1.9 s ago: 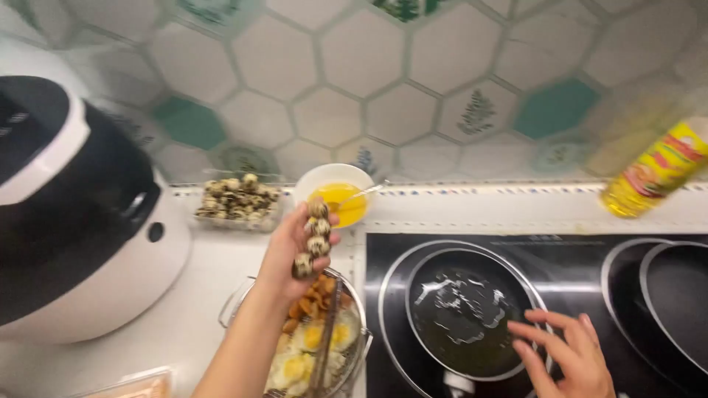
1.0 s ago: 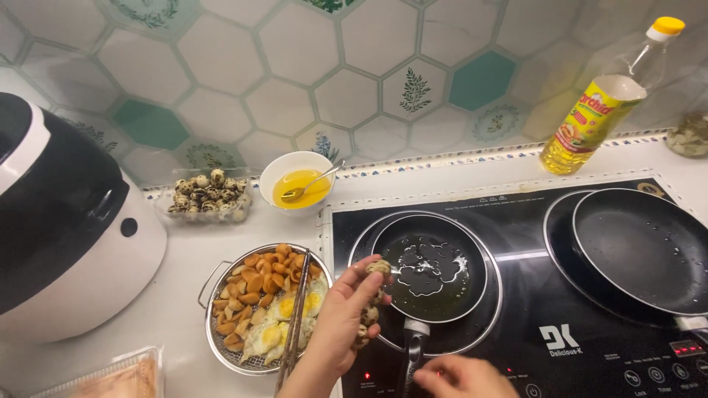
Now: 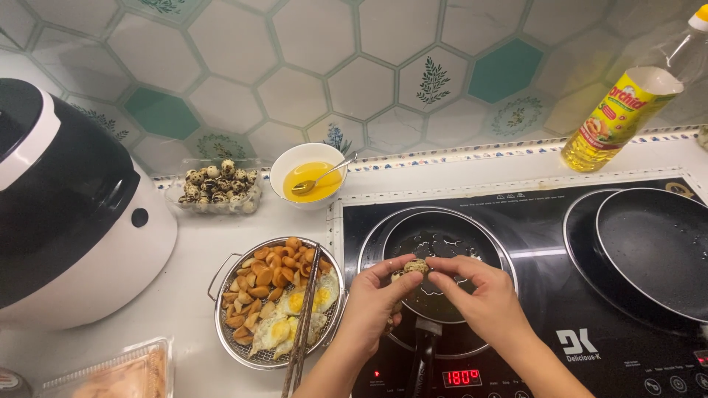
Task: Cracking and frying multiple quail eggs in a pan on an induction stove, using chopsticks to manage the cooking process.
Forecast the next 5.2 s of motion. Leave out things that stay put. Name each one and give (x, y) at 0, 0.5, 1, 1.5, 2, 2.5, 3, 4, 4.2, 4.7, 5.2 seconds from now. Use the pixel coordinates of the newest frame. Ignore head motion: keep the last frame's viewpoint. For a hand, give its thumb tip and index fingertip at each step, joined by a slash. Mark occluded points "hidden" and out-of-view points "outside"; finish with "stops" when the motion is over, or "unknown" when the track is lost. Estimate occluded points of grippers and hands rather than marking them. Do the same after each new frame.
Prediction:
speckled quail egg: (416, 269) (416, 259) (419, 263) (421, 270) (426, 272) (443, 269) (432, 262) (505, 284) (507, 288) (517, 275) (510, 268)
speckled quail egg: hidden (398, 270) (400, 271) (404, 266) (408, 261) (412, 255) (425, 257) (452, 262) (445, 255) (462, 258) (468, 255)
left hand: (420, 276)/(416, 259) (422, 266)/(415, 254) (422, 271)/(418, 257) (418, 277)/(418, 265) (415, 282)/(423, 267) (427, 270)/(442, 264) (429, 270)/(432, 260) (467, 267)/(453, 257) (462, 259)/(445, 252) (477, 264)/(467, 254) (482, 260)/(464, 252)
right hand: (434, 277)/(427, 265) (430, 262)/(423, 254) (436, 265)/(428, 260) (442, 270)/(434, 270) (445, 267)/(440, 267) (463, 259)/(458, 261) (447, 264)/(442, 259) (473, 283)/(486, 293) (462, 289)/(462, 272) (481, 266)/(476, 260) (481, 260)/(479, 254)

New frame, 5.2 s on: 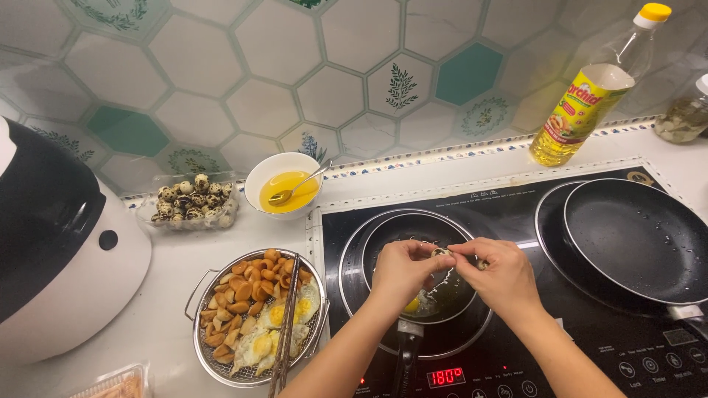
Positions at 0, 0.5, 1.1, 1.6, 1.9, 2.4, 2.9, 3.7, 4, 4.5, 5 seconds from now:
speckled quail egg: (482, 264) (492, 264) hidden hidden hidden (514, 260) (510, 253) (492, 245) (494, 256) hidden hidden
speckled quail egg: (441, 254) (439, 261) (454, 260) (456, 259) (456, 262) (455, 258) (454, 254) (470, 232) (483, 245) (459, 243) (418, 254)
speckled quail egg: hidden hidden hidden hidden hidden hidden hidden hidden (396, 257) (384, 247) (384, 243)
speckled quail egg: hidden hidden hidden hidden hidden hidden hidden hidden (392, 278) (373, 291) hidden
left hand: (453, 259)/(437, 252) (445, 269)/(434, 251) (448, 266)/(450, 253) (454, 264)/(451, 252) (452, 271)/(452, 255) (448, 258)/(463, 245) (452, 258)/(448, 243) (460, 228)/(454, 237) (398, 250)/(396, 230) (383, 229)/(392, 237) (383, 241)/(383, 232)
right hand: (455, 258)/(452, 253) (465, 257)/(462, 255) (466, 264)/(466, 263) (467, 262)/(469, 262) (471, 258)/(473, 259) (481, 253)/(478, 250) (475, 250)/(474, 243) (454, 241)/(459, 217) (479, 229)/(472, 228) (429, 250)/(437, 250) (392, 263)/(399, 258)

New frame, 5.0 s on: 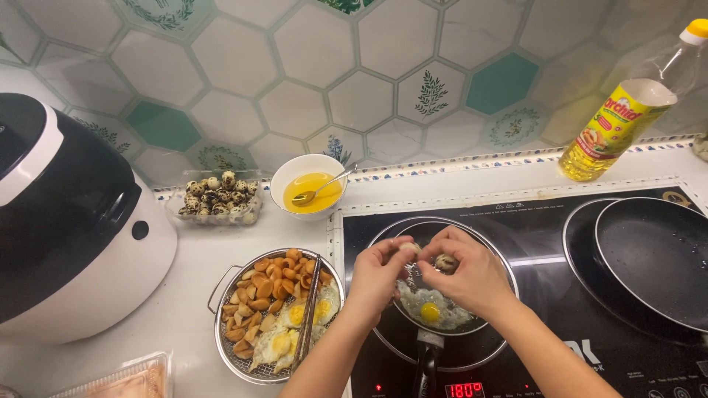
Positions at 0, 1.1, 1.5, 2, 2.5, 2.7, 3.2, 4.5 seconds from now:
speckled quail egg: (446, 263) (440, 232) (434, 234) (433, 236) (456, 221) (466, 215) (474, 217) (481, 227)
speckled quail egg: (410, 250) (407, 235) (405, 237) (406, 245) (412, 239) (414, 237) (421, 229) (461, 224)
left hand: (410, 247)/(409, 239) (416, 239)/(401, 230) (411, 244)/(398, 234) (401, 254)/(402, 240) (406, 246)/(413, 236) (410, 237)/(419, 232) (417, 236)/(420, 226) (354, 221)/(373, 221)
right hand: (419, 270)/(425, 266) (420, 238)/(418, 232) (415, 238)/(416, 233) (421, 238)/(418, 235) (439, 221)/(438, 220) (444, 213)/(443, 212) (447, 217)/(449, 212) (444, 235)/(454, 220)

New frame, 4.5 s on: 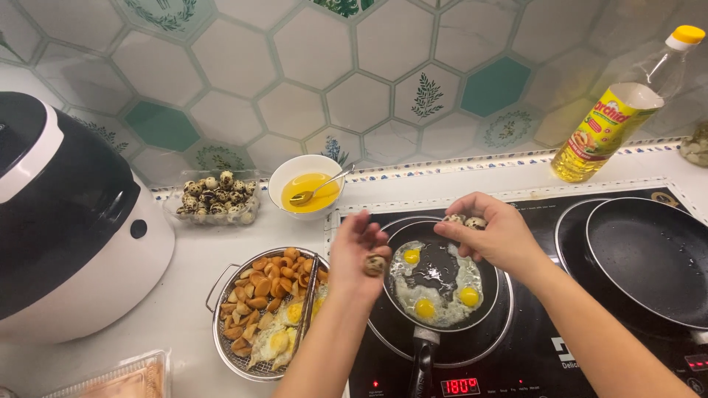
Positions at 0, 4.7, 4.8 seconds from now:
dark wooden chopstick: (304, 312) (536, 289) (523, 295)
dark wooden chopstick: (310, 312) (536, 296) (523, 302)
left hand: (351, 218)/(369, 218) (373, 357)/(364, 326) (454, 325)/(441, 266)
right hand: (439, 231)/(448, 216) (519, 289)/(511, 294) (497, 303)/(507, 295)

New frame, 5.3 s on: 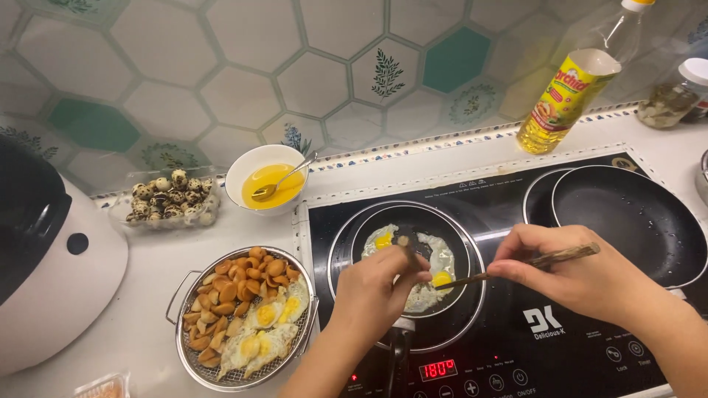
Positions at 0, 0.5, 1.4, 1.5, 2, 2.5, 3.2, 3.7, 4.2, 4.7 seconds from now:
dark wooden chopstick: (410, 255) (380, 291) (350, 287) (376, 284) (394, 264) (388, 259) (381, 243) (367, 237) (399, 266) (397, 273)
dark wooden chopstick: (518, 268) (523, 263) (532, 266) (534, 265) (553, 254) (561, 261) (490, 234) (497, 239) (513, 246) (522, 246)
left hand: (429, 271)/(420, 276) (396, 292)/(396, 297) (376, 288)/(377, 287) (400, 284)/(396, 285) (419, 269)/(418, 270) (414, 263)/(414, 265) (407, 250)/(407, 252) (387, 239)/(386, 238) (417, 263)/(416, 262) (418, 269)/(416, 268)
right hand: (494, 272)/(501, 276) (511, 256)/(515, 266) (520, 250)/(523, 267) (524, 247)/(525, 265) (550, 230)/(543, 251) (551, 232)/(551, 262) (480, 223)/(488, 238) (491, 228)/(494, 244) (506, 232)/(507, 250) (518, 229)/(516, 245)

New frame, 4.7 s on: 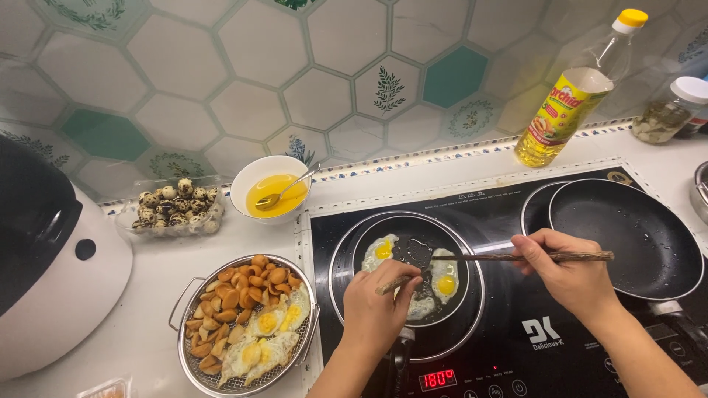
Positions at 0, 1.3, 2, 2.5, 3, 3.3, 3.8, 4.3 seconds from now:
dark wooden chopstick: (398, 282) (330, 300) (325, 299) (315, 285) (311, 269) (311, 266) (312, 270) (320, 269)
dark wooden chopstick: (521, 256) (445, 256) (453, 253) (464, 261) (479, 241) (465, 235) (463, 261) (483, 255)
left hand: (419, 278)/(417, 277) (347, 292)/(347, 296) (342, 292)/(343, 293) (334, 282)/(335, 280) (331, 268)/(323, 270) (336, 267)/(321, 270) (332, 269)/(327, 270) (345, 269)/(327, 270)
right hand: (517, 241)/(515, 256) (438, 239)/(441, 257) (449, 236)/(449, 251) (459, 247)/(458, 260) (475, 224)/(472, 239) (454, 225)/(457, 236) (453, 251)/(453, 263) (480, 239)/(473, 250)

